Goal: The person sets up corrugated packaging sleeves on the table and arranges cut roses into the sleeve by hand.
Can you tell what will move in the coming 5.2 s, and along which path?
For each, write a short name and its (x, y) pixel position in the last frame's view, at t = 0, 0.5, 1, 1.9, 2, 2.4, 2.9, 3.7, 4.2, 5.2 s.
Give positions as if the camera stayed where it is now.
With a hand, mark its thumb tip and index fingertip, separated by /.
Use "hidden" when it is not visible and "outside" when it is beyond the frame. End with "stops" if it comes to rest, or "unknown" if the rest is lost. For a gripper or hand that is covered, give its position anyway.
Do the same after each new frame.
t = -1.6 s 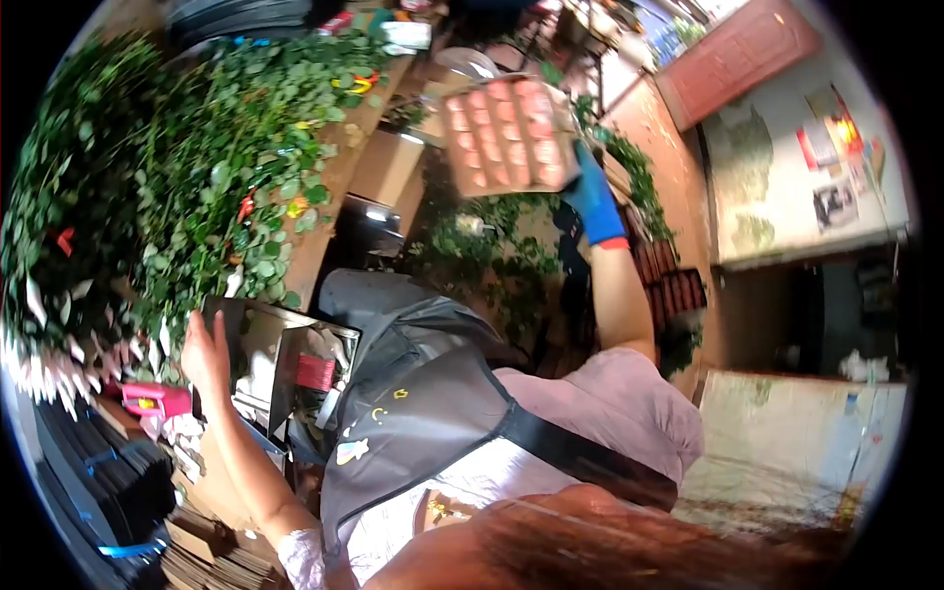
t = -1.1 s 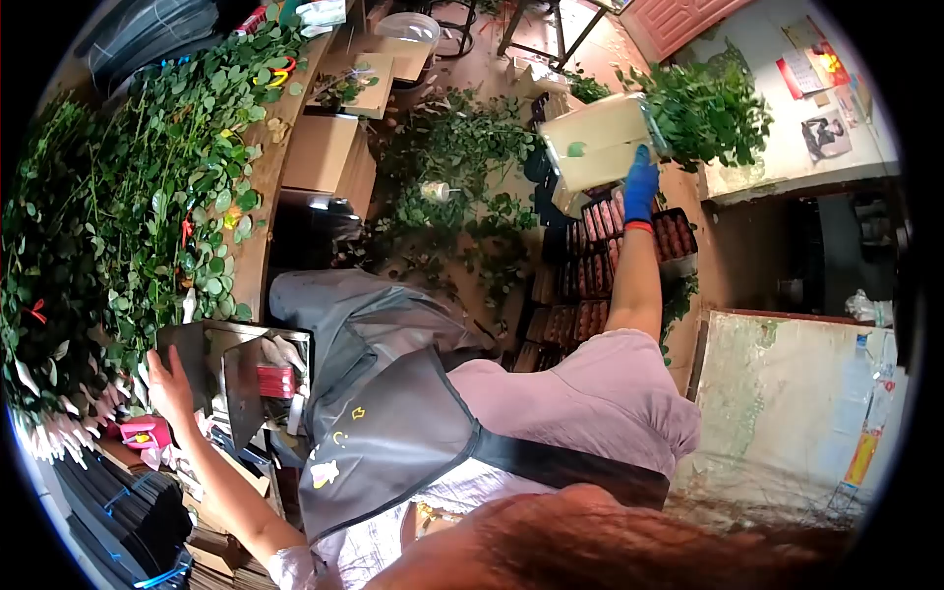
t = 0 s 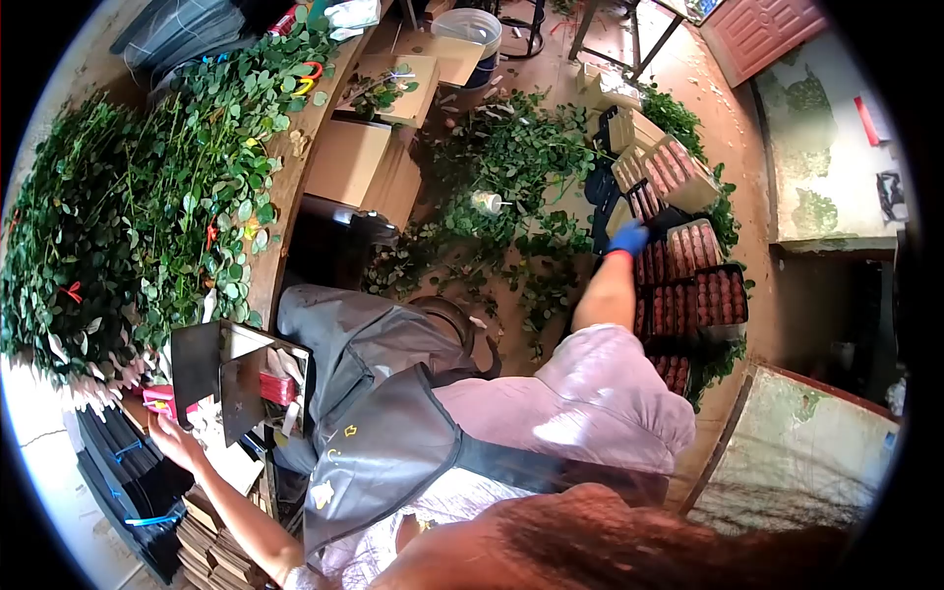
bunch of white-netted roses: hidden hidden hidden hidden hidden hidden hidden (28, 297) (103, 283) (186, 258)
left hand: (161, 417)/(150, 414) (298, 470)/(303, 468) (313, 468)/(319, 466) (325, 470)/(328, 468) (326, 471)/(329, 468) (314, 501)/(315, 499) (71, 387)/(47, 391) (78, 375)/(56, 380) (74, 375)/(47, 378) (179, 388)/(156, 368)
right hand: (627, 218)/(628, 224) (384, 291)/(387, 287) (449, 341)/(460, 340) (394, 338)/(405, 332) (400, 337)/(411, 330) (257, 231)/(264, 216) unknown

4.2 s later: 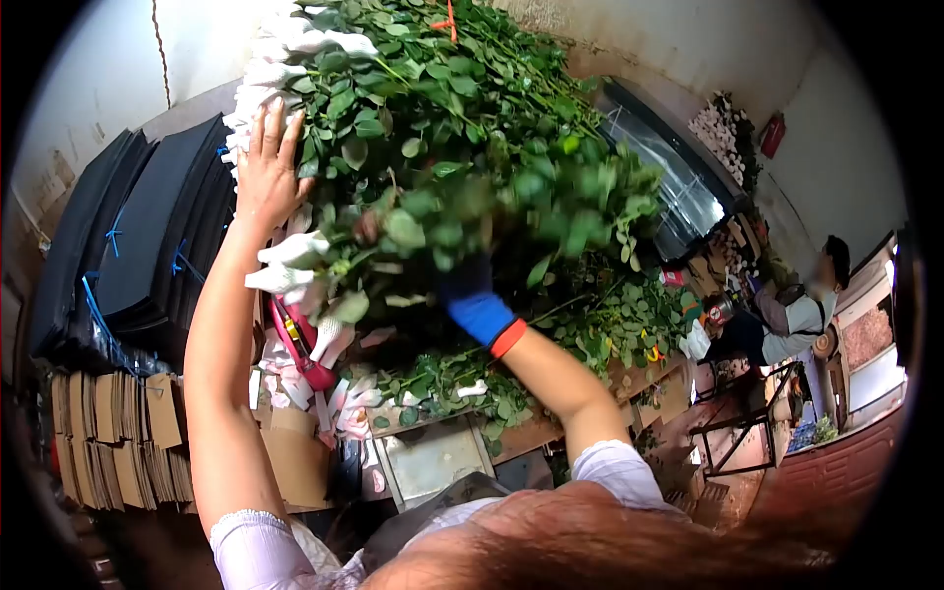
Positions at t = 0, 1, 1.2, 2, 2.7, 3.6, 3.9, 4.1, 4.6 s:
bunch of white-netted roses: (457, 224) (476, 320) stops
black corrugated sheet: hidden hidden hidden (35, 314) (108, 212) (574, 420) (406, 310) (426, 516) (440, 475)
left hand: (307, 174)/(302, 110) (494, 478)/(496, 438) (486, 503)/(488, 474) (167, 394)/(141, 376) (53, 268)/(48, 272) (279, 458)/(260, 442) (423, 542)/(438, 562) (441, 538)/(471, 577) (436, 483)/(430, 444)
right hand: (430, 261)/(434, 243) (496, 407)/(501, 378) (562, 421)/(569, 401) (434, 526)/(412, 506) (430, 521)/(418, 500) (768, 370)/(800, 368) (711, 422)/(727, 406) (509, 468)/(478, 466) (432, 442)/(407, 423)

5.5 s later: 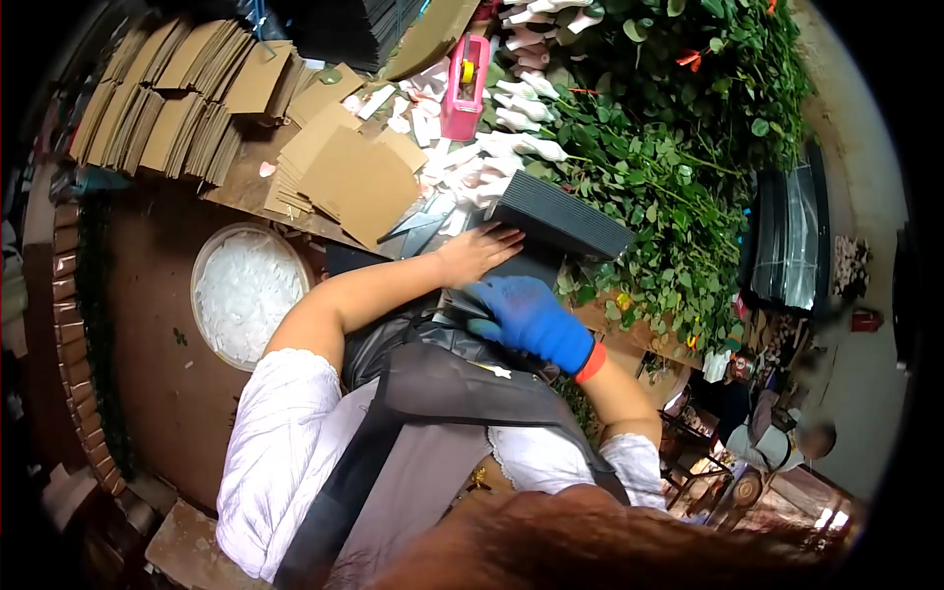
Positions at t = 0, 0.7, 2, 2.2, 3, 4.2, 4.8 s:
black corrugated sheet: (531, 263) (539, 251) (569, 284) (553, 279) (568, 268) stops
brown cardboard piece: (363, 186) (373, 171) (515, 261) (520, 259) (548, 253) stops
long-stemmed rose: hidden hidden hidden hidden (662, 179) (548, 312) (556, 307)
left hand: (494, 277)/(518, 243) (498, 281)/(517, 248) (470, 288)/(492, 260) (468, 287)/(492, 260) (473, 288)/(496, 262) (484, 298)/(490, 279) (486, 288)/(491, 273)
right hand: (470, 322)/(468, 290) (395, 175)/(396, 169) (500, 342)/(501, 306) (598, 291)/(596, 267) (667, 180)/(664, 174) (648, 240)/(655, 227) (703, 209)/(715, 191)

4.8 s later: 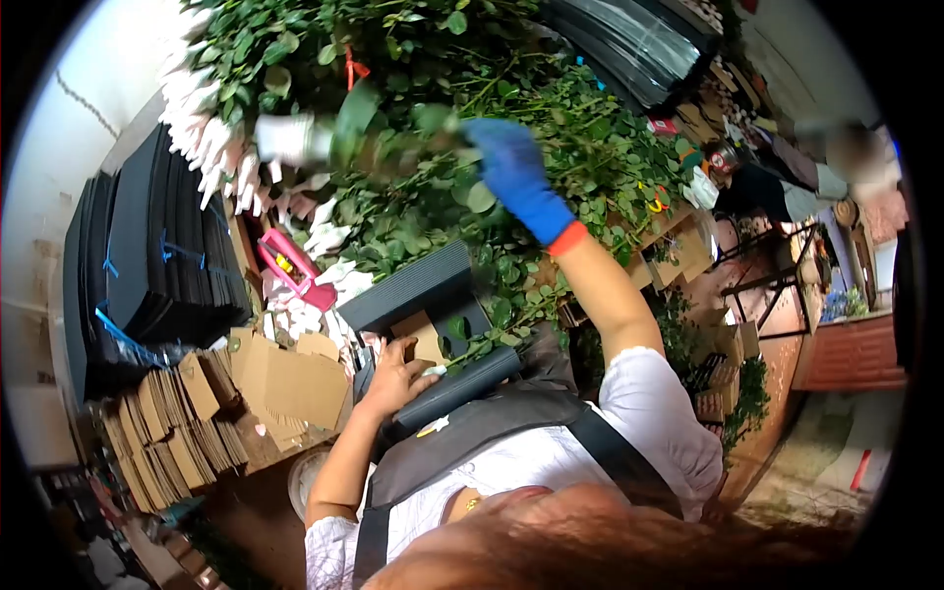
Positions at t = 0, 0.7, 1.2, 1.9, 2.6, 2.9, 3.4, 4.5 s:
long-stemmed rose: (428, 140) (495, 321) (487, 331) hidden hidden hidden hidden hidden
long-stemmed rose: hidden hidden (453, 211) (507, 305) (494, 311) hidden hidden hidden
long-stemmed rose: hidden hidden hidden hidden (456, 137) (440, 105) (430, 147) hidden
long-stemmed rose: hidden hidden hidden hidden hidden hidden (469, 200) (480, 165)
left hand: (433, 380)/(429, 366) (422, 374)/(414, 340) (424, 367)/(425, 349) (426, 362)/(412, 333) (421, 359)/(414, 330) (418, 350)/(412, 329) (420, 352)/(410, 340) (421, 349)/(416, 338)
right hand: (476, 156)/(460, 135) (521, 305)/(506, 305) (474, 209)/(461, 195) (531, 294)/(514, 289) (485, 153)/(479, 140) (478, 121)/(468, 104) (483, 200)/(477, 193) (561, 149)/(524, 141)

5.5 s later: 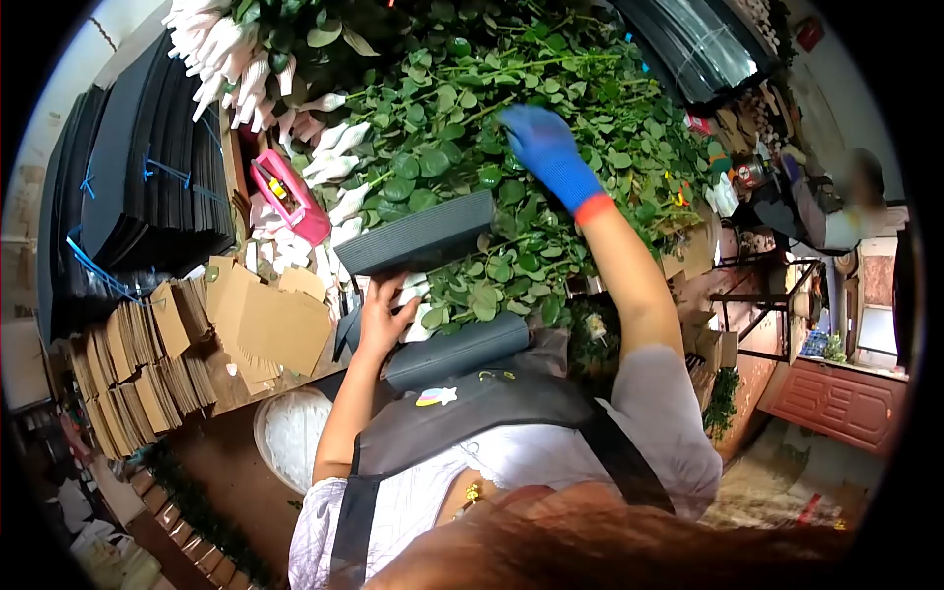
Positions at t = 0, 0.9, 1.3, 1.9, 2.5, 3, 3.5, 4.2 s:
long-stemmed rose: hidden hidden (457, 119) (439, 159) (455, 262) (456, 256) (451, 252) (461, 250)
white foam bud nets: hidden hidden hidden hidden (401, 275) (401, 275) (401, 276) (362, 298)
left hand: (417, 301)/(404, 275) (416, 300)/(402, 274) (417, 300)/(402, 272) (417, 299)/(400, 274) (417, 300)/(408, 282) (400, 284)/(393, 290) (403, 285)/(392, 291) (370, 299)/(363, 304)
right hand: (513, 135)/(503, 121) (485, 128)/(484, 111) (487, 126)/(479, 108) (566, 152)/(549, 127) (476, 294)/(466, 260) (449, 266)/(456, 250) (452, 265)/(455, 247) (455, 273)/(460, 248)

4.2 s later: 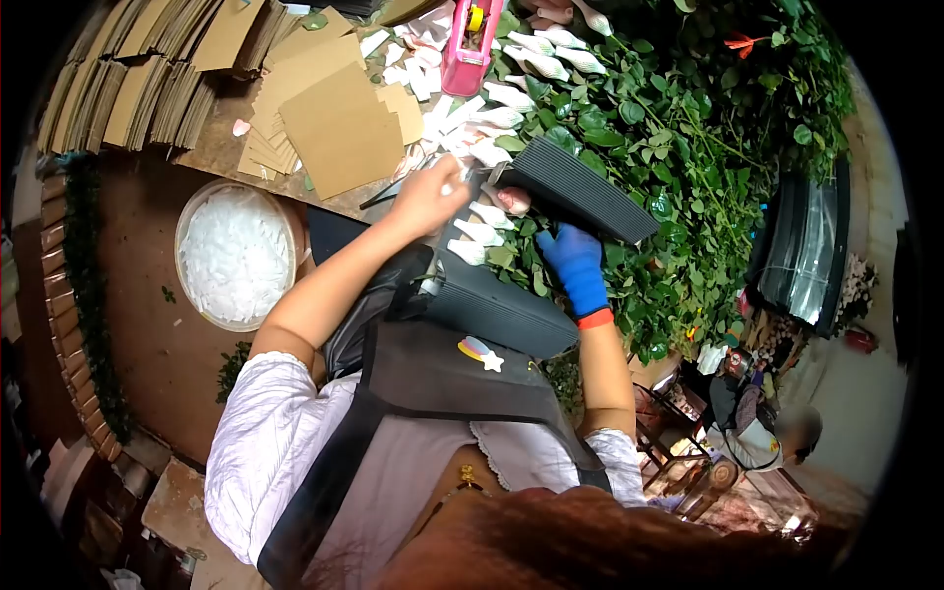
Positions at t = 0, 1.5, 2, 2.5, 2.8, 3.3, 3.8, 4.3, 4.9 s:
white foam bud nets: (453, 180) (419, 257) (407, 263) (298, 226) (381, 255) (209, 276) hidden hidden hidden
left hand: (460, 188)/(449, 185) (455, 217)/(445, 220) (458, 251)/(449, 232) (311, 232)/(301, 227) (424, 229)/(403, 222) (275, 241)/(258, 223) (474, 261)/(480, 189) (483, 246)/(484, 202) (492, 228)/(480, 182)
right hand: (536, 233)/(552, 218) (514, 254)/(546, 224) (507, 274)/(516, 265) (507, 265)/(510, 265) (504, 265)/(509, 265) (511, 269)/(513, 269) (503, 252)/(514, 244) (512, 237)/(521, 230) (512, 220)/(518, 213)

